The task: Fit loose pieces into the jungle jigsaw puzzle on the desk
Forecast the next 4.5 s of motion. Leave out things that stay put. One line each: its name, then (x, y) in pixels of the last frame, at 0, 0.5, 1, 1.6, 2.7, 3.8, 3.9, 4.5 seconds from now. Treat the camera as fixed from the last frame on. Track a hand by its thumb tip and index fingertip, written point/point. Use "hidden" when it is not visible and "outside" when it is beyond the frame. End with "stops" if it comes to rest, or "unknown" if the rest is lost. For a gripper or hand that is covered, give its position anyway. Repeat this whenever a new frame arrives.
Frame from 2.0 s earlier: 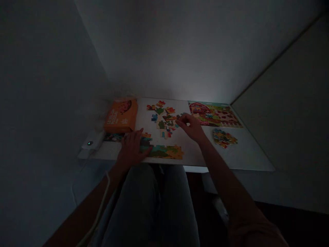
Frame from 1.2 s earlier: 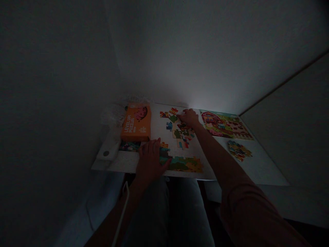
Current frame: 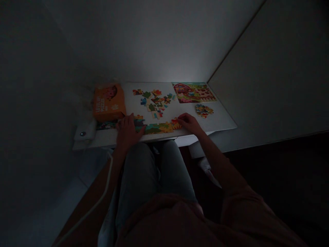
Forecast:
red-orange corner puzzle piece: (157, 93) (157, 93) (157, 93) (157, 93) (157, 93) (154, 93) (154, 93) (179, 112)
right hand: (177, 120)/(178, 120) (176, 122)/(177, 122) (173, 124)/(174, 121) (172, 125)/(175, 121) (175, 121)/(176, 119) (152, 96)/(159, 93) (151, 97)/(157, 92) (180, 110)/(178, 107)

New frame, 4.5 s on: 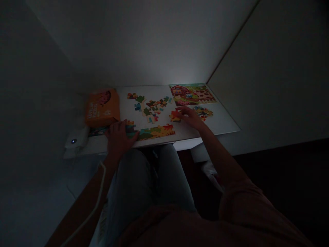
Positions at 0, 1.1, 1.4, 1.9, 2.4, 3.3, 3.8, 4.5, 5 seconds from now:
red-orange corner puzzle piece: (175, 116) (179, 128) stops
yellow and dark red puzzle piece: (132, 96) (132, 96) (132, 96) (132, 96) (132, 96) (132, 96) (133, 98) (155, 98) (178, 118)
left hand: (137, 131)/(127, 121) (136, 132)/(129, 123) (136, 132)/(129, 122) (136, 132)/(129, 122) (136, 132)/(129, 122) (201, 191)/(192, 180) unknown
right hand: (176, 114)/(175, 111) (176, 127)/(175, 123) (177, 126)/(176, 122) (181, 121)/(181, 120) (183, 117)/(182, 116) (156, 107)/(159, 106) (131, 101)/(137, 96) (155, 102)/(159, 93) (179, 116)/(180, 114)

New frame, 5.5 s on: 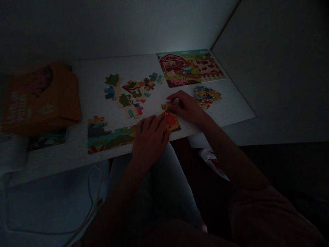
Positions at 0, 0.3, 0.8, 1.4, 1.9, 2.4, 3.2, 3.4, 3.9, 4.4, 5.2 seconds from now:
cream, pink and blue puzzle piece: (134, 112) (134, 112) (134, 112) (134, 112) (134, 112) (136, 113) (139, 113) (148, 110) (167, 101) (168, 96) (168, 98)
left hand: (168, 131)/(169, 117) (168, 131)/(170, 117) (168, 132)/(170, 124) (101, 133)/(94, 122) (108, 135)/(98, 119) (111, 137)/(100, 120) (115, 138)/(102, 121) (114, 138)/(102, 121) (112, 137)/(102, 121) (111, 137)/(101, 120) (111, 136)/(99, 119)
right hand: (167, 107)/(166, 101) (168, 112)/(166, 104) (169, 108)/(167, 102) (170, 104)/(170, 99) (166, 101)/(169, 100) (138, 116)/(138, 103) (140, 116)/(142, 105) (148, 105)/(151, 99) (171, 96)/(178, 95) (173, 95)/(173, 89) (172, 92)/(176, 88)

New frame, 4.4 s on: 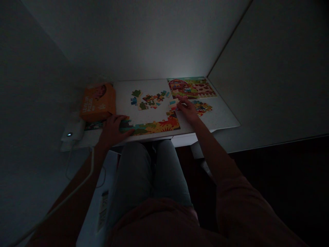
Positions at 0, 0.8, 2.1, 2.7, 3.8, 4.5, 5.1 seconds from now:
cream, pink and blue puzzle piece: (173, 105) (173, 106) (122, 105) stops
right hand: (177, 104)/(177, 101) (176, 102)/(179, 100) (134, 106)/(127, 100) (160, 101)/(160, 96) (160, 102)/(158, 95) (157, 104)/(158, 97) (159, 98)/(157, 91)

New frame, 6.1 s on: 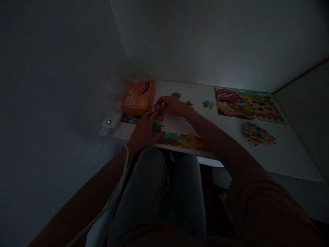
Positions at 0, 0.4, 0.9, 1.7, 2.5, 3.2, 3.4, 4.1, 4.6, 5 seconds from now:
puzzle piece with brown branches: (188, 105) (188, 105) (188, 105) (185, 105) (187, 103) (209, 115) (209, 112) (213, 112) (214, 112) (212, 119)
left hand: (164, 132)/(159, 112) (164, 132)/(163, 117) stops
right hand: (156, 107)/(156, 106) (164, 109)/(160, 107) (184, 127)/(184, 117) (183, 105)/(188, 101) (182, 105)/(187, 98) (213, 110)/(215, 108) (214, 112)/(212, 106) (213, 112)/(211, 105) (213, 114)/(213, 105) (212, 120)/(210, 115)

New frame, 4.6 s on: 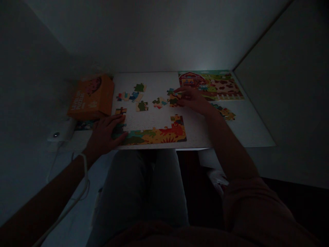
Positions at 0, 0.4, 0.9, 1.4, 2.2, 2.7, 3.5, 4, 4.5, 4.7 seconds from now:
puzzle piece with brown branches: (175, 101) (175, 108) stops
cream puzzle piece with green foliage: (142, 106) (142, 106) (142, 106) (142, 106) (142, 106) (141, 110) (151, 103) (175, 96) stops
right hand: (174, 103)/(175, 94) (174, 109)/(175, 104) (175, 112)/(175, 105) (177, 100)/(177, 97) (147, 116)/(144, 108) (142, 114)/(143, 109) (153, 108)/(151, 98) (178, 98)/(179, 90) (178, 94)/(180, 90) (178, 95)/(181, 92)

